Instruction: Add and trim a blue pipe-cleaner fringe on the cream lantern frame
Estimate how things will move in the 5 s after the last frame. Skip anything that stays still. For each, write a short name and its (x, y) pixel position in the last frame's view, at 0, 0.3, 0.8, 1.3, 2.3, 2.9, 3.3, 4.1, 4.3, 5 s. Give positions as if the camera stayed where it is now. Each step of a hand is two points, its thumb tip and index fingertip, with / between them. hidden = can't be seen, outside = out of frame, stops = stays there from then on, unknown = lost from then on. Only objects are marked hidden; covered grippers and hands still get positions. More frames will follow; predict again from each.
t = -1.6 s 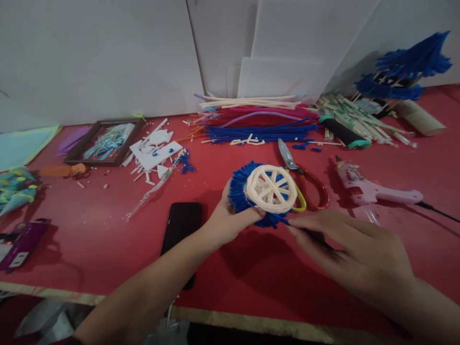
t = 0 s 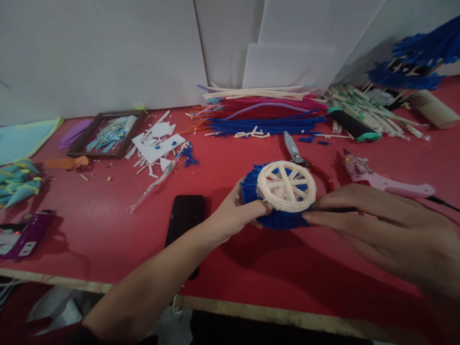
cream lantern frame with blue fringe: (279, 195) (280, 196) (281, 197) (283, 191) (283, 186) (284, 188) (284, 189) (290, 183) (289, 184) (288, 187)
long blue pipe cleaner: (341, 210) (342, 209) (341, 207) (339, 205) (338, 210) (336, 213) (337, 213) (334, 211) (334, 211) (331, 227)
left hand: (277, 206)/(265, 183) (277, 208)/(271, 188) (276, 208)/(275, 190) (282, 213)/(273, 190) (286, 214)/(252, 173) (288, 219)/(257, 176) (288, 215)/(258, 178) (287, 210)/(255, 177) (289, 211)/(258, 177) (290, 214)/(257, 178)
right hand: (334, 211)/(307, 221) (327, 209)/(307, 220) (326, 210)/(303, 220) (321, 209)/(303, 214) (316, 210)/(294, 212) (310, 217)/(288, 217) (314, 212)/(292, 218) (314, 208)/(292, 213) (311, 209)/(291, 212) (305, 209)/(300, 216)

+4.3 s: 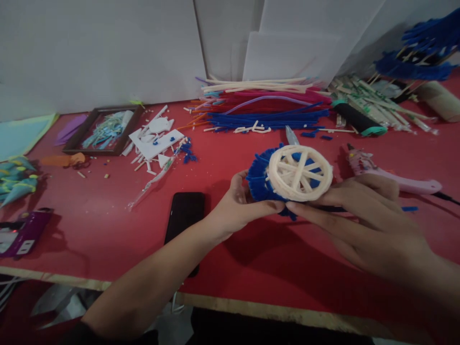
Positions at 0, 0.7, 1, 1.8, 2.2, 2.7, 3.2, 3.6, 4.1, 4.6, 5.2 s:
cream lantern frame with blue fringe: (290, 180) (289, 184) (286, 185) (273, 173) (277, 172) (287, 180) (291, 179) (290, 179) (289, 182) (277, 176) (274, 172)
long blue pipe cleaner: (338, 209) (334, 225) (332, 235) (326, 264) (345, 240) (333, 222) (331, 217) (328, 218) (326, 223) (311, 214) (310, 210)
left hand: (290, 209)/(258, 174) (292, 211)/(257, 174) (289, 211)/(255, 176) (280, 195)/(243, 168) (281, 194)/(247, 171) (297, 208)/(258, 174) (296, 209)/(259, 171) (297, 210)/(264, 175) (295, 211)/(263, 179) (287, 200)/(255, 176) (286, 196)/(250, 174)
right hand: (313, 207)/(292, 210) (306, 206)/(302, 214) (307, 207)/(300, 215) (316, 225)/(304, 216) (333, 215)/(322, 206) (310, 210)/(306, 214) (305, 199)/(309, 215) (305, 200)/(298, 204) (304, 203)/(296, 213) (292, 196)/(286, 204) (292, 190)/(292, 199)

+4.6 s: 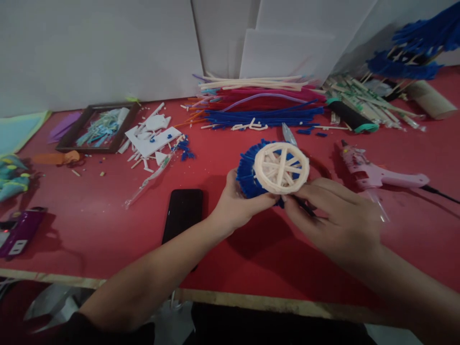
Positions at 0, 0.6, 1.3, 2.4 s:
cream lantern frame with blue fringe: (274, 172) (270, 167) (272, 166) (258, 164)
long blue pipe cleaner: (306, 207) (306, 203) (308, 204) (339, 211)
pink hot glue gun: (375, 174) (375, 174) (375, 174) (389, 156)
left hand: (283, 194)/(252, 172) (283, 190)/(247, 170) (284, 194)/(248, 169) (272, 180)/(250, 161)
right hand: (288, 190)/(283, 198) (288, 184)/(289, 193) (290, 186)/(289, 194) (385, 162)/(390, 155)

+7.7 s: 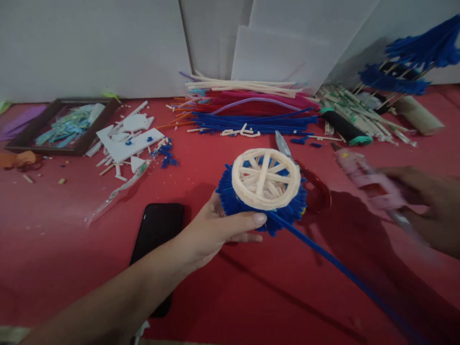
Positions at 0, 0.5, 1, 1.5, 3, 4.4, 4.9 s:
cream lantern frame with blue fringe: (262, 189) (261, 185) (264, 187) (276, 196) (273, 188) (259, 184) (257, 181)
long blue pipe cleaner: (344, 269) (344, 259) (344, 220) (341, 208) (342, 215) (354, 265) (335, 236)
pink hot glue gun: (375, 186) (341, 177) (341, 177) (341, 177) (341, 177) (341, 177) (365, 192)
left hand: (279, 218)/(259, 191) (274, 213)/(240, 184) (275, 216)/(242, 184) (285, 231)/(275, 197) (282, 220)/(265, 184) (274, 213)/(257, 170) (272, 211)/(255, 171)
right hand: (383, 200)/(367, 183) (338, 222)/(322, 203) (317, 210)/(308, 216) (326, 222)/(306, 227) (316, 223)/(290, 219) unknown

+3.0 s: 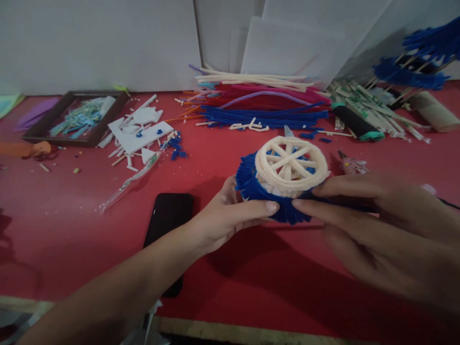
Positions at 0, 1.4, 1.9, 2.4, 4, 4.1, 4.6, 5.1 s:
cream lantern frame with blue fringe: (283, 178) (269, 174) (268, 171) (274, 181) (286, 187) (286, 188) (283, 186) (282, 185)
long blue pipe cleaner: (352, 203) (363, 249) (345, 223) (339, 229) (349, 248) (347, 246) (338, 237) (344, 239)
pink hot glue gun: (354, 168) (354, 168) (373, 183) hidden hidden hidden (395, 229) (393, 228)
left hand: (293, 206)/(273, 176) (285, 200)/(266, 161) (283, 198)/(264, 163) (285, 210)/(256, 174) (289, 219)/(260, 183) (289, 219)/(259, 182) (289, 226)/(258, 179) (294, 219)/(269, 180)

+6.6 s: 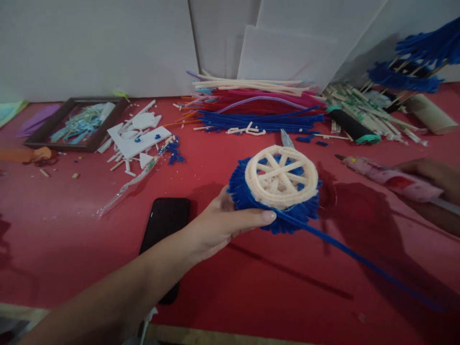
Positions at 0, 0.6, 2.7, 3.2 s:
cream lantern frame with blue fringe: (276, 188) (274, 183) (287, 190) (295, 192)
long blue pipe cleaner: (359, 259) (334, 236) hidden (364, 206)
pink hot glue gun: (394, 180) (366, 176) stops
left hand: (287, 220)/(277, 186) (289, 213)/(274, 178) (282, 206)/(276, 196) (261, 186)/(275, 203)
right hand: (378, 190)/(386, 182) (343, 218)/(341, 209) unknown

